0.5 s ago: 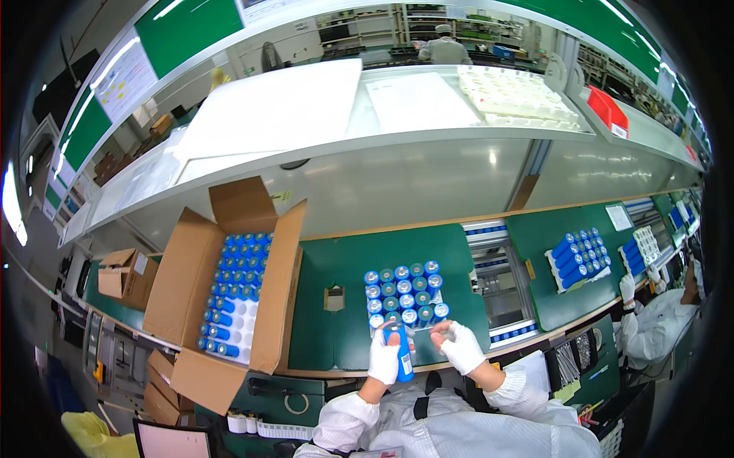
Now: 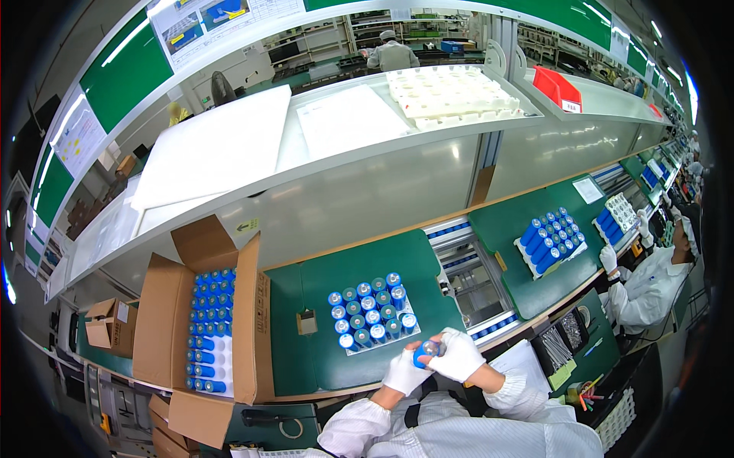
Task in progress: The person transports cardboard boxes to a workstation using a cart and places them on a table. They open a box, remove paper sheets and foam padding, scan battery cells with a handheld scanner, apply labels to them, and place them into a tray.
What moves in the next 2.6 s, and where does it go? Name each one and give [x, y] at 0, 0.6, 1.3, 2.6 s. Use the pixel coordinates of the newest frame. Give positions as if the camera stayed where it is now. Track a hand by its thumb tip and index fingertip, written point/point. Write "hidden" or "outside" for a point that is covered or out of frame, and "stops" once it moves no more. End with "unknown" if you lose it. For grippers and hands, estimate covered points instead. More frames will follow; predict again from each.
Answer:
blue cylindrical battery cell: [427, 353] [413, 302] [406, 307] [407, 307]
left hand: [433, 362]/[420, 344] [357, 376]/[347, 368] [364, 371]/[342, 357] [355, 356]/[349, 349]
right hand: [420, 362]/[433, 345] [410, 310]/[416, 293] [405, 312]/[411, 300] [406, 313]/[411, 301]

